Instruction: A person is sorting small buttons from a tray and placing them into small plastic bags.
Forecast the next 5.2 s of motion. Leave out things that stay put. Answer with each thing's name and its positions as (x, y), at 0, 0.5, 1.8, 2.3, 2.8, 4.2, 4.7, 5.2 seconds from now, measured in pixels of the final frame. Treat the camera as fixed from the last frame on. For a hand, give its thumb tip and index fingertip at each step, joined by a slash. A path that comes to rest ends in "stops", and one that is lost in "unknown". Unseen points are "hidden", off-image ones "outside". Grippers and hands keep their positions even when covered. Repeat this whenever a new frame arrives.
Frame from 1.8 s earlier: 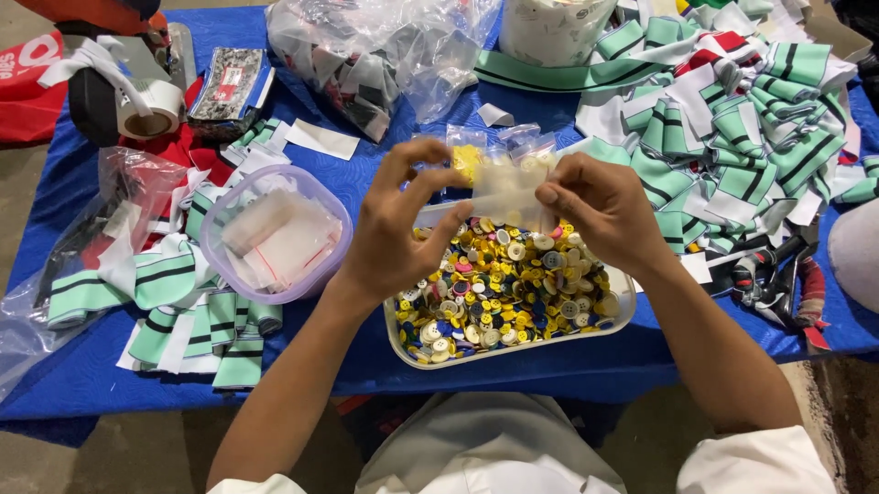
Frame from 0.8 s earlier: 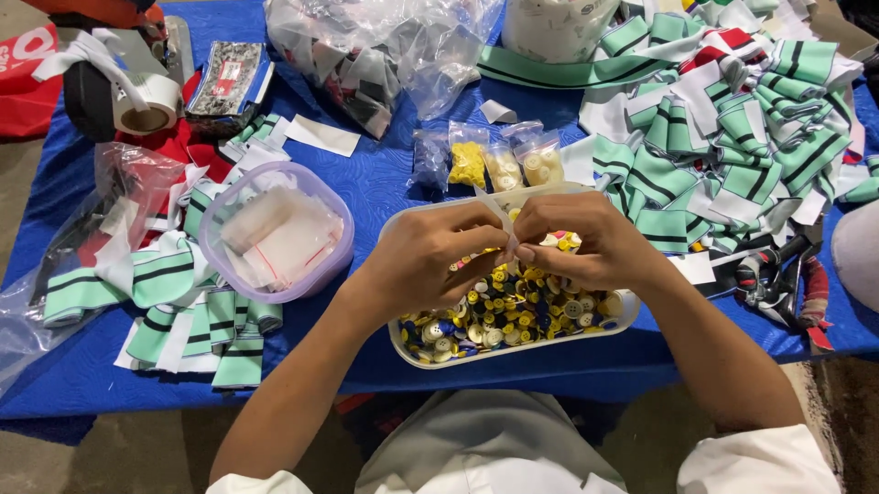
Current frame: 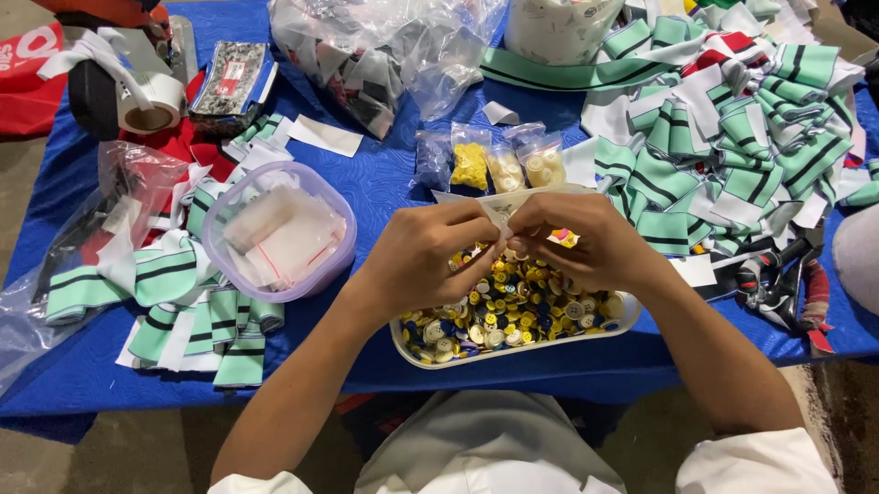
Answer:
small clear zip bag: (497, 226) (500, 240) (500, 249) (495, 234) (489, 232) (502, 209) (497, 197) (497, 186)
left hand: (499, 247)/(497, 243) (496, 257)/(478, 263) (520, 270)/(525, 206) (517, 255)/(508, 201) (509, 250)/(502, 204) (508, 237)/(504, 181) (455, 185)/(464, 155) (455, 183)/(452, 148)
right hand: (517, 244)/(502, 236) (524, 248)/(518, 247) (521, 238)/(521, 249) (523, 230)/(517, 233) (528, 253)/(494, 226) (547, 210)/(523, 200) stops

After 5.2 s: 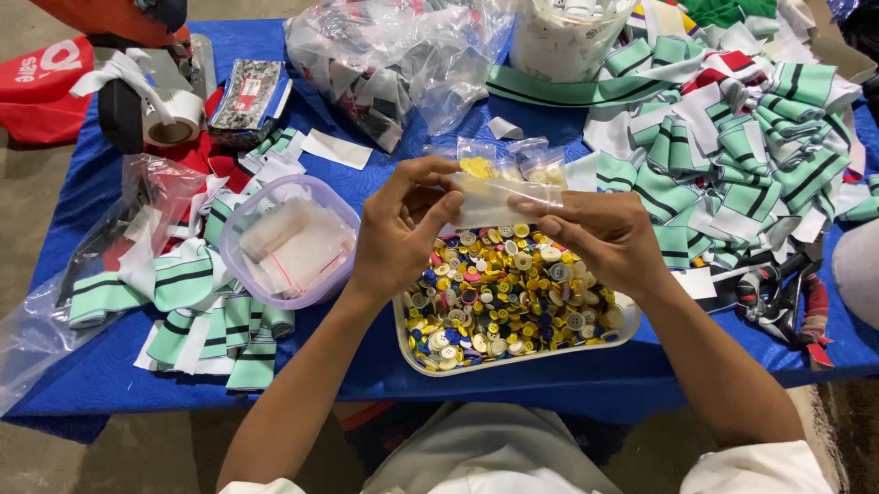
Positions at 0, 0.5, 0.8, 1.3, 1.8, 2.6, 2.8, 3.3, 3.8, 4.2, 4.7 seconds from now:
small clear zip bag: (500, 200) (496, 199) (495, 230) (496, 235) (490, 236) (491, 235) (491, 229) (480, 222) stops
left hand: (459, 197)/(457, 164) (453, 191)/(451, 173) (498, 251)/(503, 208) (500, 257)/(510, 214) (503, 255)/(509, 213) (502, 261)/(512, 202) (505, 252)/(507, 199) (502, 239)/(493, 190) stops
right hand: (543, 222)/(523, 207) (544, 218)/(522, 204) (520, 255)/(498, 246) (521, 261)/(488, 245) (532, 260)/(497, 238) (537, 257)/(505, 234) (547, 236)/(519, 212) (514, 288)/(487, 260) (520, 260)/(502, 250) (523, 228)/(498, 223) (547, 236)/(506, 213)

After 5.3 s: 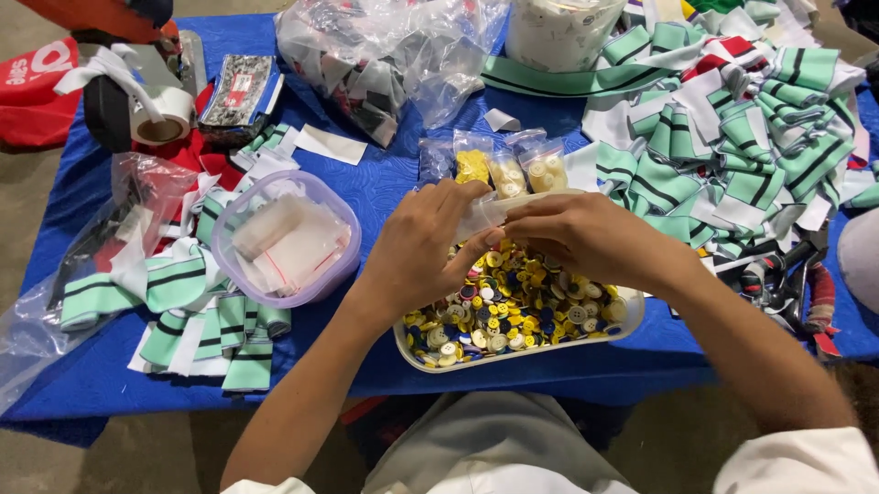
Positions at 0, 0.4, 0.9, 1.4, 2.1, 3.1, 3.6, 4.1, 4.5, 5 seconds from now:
small clear zip bag: (478, 217) (476, 221) (478, 227) (484, 231) (486, 231) (484, 228) (486, 238) (487, 237) (477, 230) (480, 227)
left hand: (499, 237)/(491, 188) (499, 237)/(490, 189) (509, 245)/(500, 196) (506, 253)/(504, 207) (508, 252)/(502, 201) (505, 251)/(493, 198) (508, 259)/(500, 211) (508, 260)/(498, 213) (505, 247)/(490, 201) (506, 246)/(490, 199)
right hand: (526, 239)/(502, 238) (506, 266)/(496, 262) (524, 253)/(510, 252) (528, 221)/(509, 205) (516, 251)/(494, 238) (528, 210)/(512, 194) (524, 228)/(513, 215) (525, 228)/(514, 219) (530, 240)/(520, 236) (510, 261)/(499, 256)

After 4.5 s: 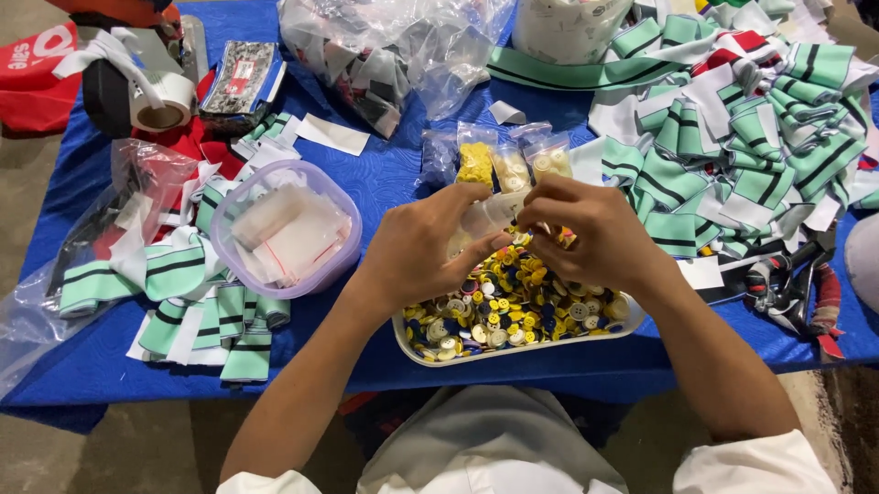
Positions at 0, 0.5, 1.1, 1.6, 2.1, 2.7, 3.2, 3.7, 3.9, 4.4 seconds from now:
right hand: (532, 234)/(522, 230) (511, 255)/(500, 250) (521, 230)/(507, 219) (527, 232)/(507, 230) (502, 261)/(480, 260) (520, 224)/(497, 222) (523, 234)/(497, 222) (520, 235)/(504, 224) (519, 225)/(505, 217) (523, 207)/(515, 201)

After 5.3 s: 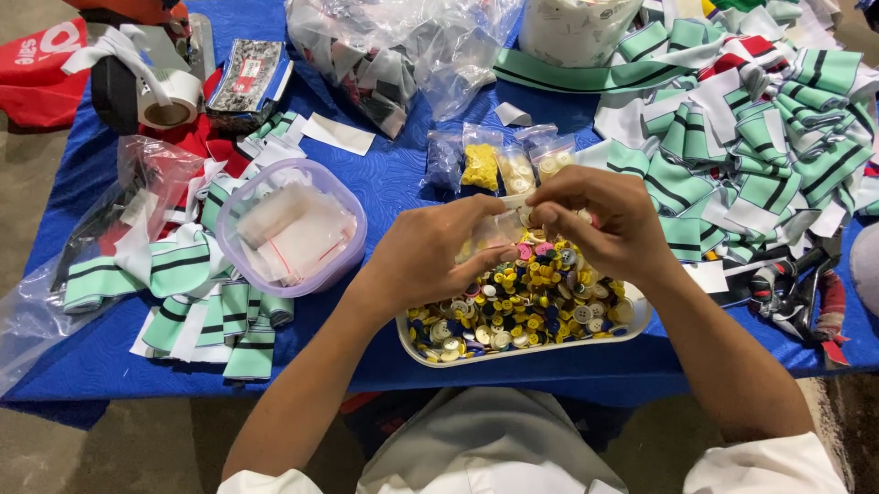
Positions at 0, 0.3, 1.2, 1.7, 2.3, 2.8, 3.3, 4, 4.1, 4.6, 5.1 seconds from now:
small clear zip bag: (494, 232) (489, 224) (482, 222) (483, 221) (487, 224) (493, 230) (491, 236) (511, 214) stops
left hand: (514, 254)/(510, 208) (512, 248)/(501, 200) (509, 241)/(495, 194) (508, 240)/(494, 195) (510, 241)/(498, 199) (516, 249)/(506, 206) (516, 259)/(504, 203) (491, 243)/(504, 210) (497, 252)/(508, 214) (496, 242)/(498, 223) (498, 242)/(494, 229)
right hand: (540, 209)/(528, 204) (524, 221)/(514, 219) (520, 242)/(500, 240) (533, 227)/(508, 218) (533, 222)/(514, 215) (531, 229)/(519, 215) (516, 249)/(503, 229) (542, 222)/(531, 206) (537, 223)/(528, 213) (533, 227)/(523, 216) (537, 211)/(530, 207)

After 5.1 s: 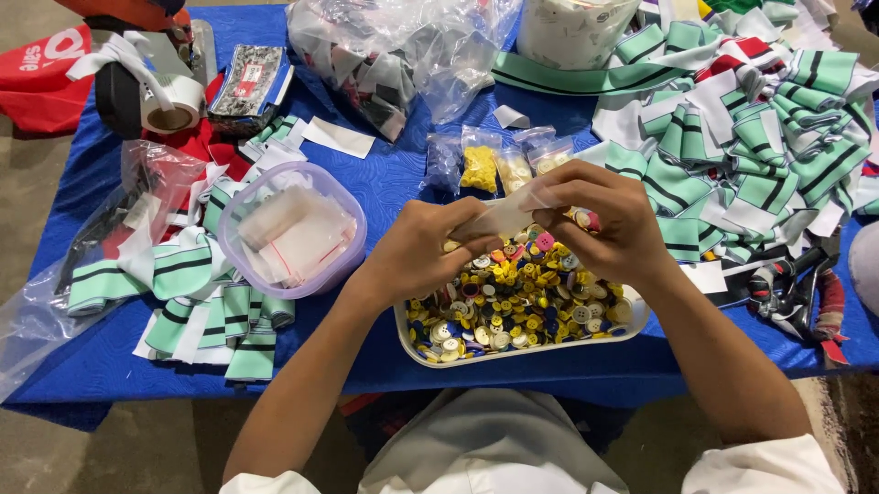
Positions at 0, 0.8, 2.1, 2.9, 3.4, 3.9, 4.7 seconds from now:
small clear zip bag: (504, 214) (510, 203) (523, 181) (482, 233) (482, 240) (483, 241) (489, 253)
left hand: (496, 243)/(493, 230) (497, 238)/(505, 192) (479, 211)/(473, 171) (510, 259)/(512, 194) (507, 261)/(514, 198) (509, 260)/(519, 201) (513, 270)/(525, 220)
right hand: (535, 212)/(528, 207) (547, 201)/(529, 204) (563, 195)/(547, 202) (520, 251)/(492, 247) (522, 249)/(505, 248) (528, 251)/(505, 244) (520, 274)/(510, 277)

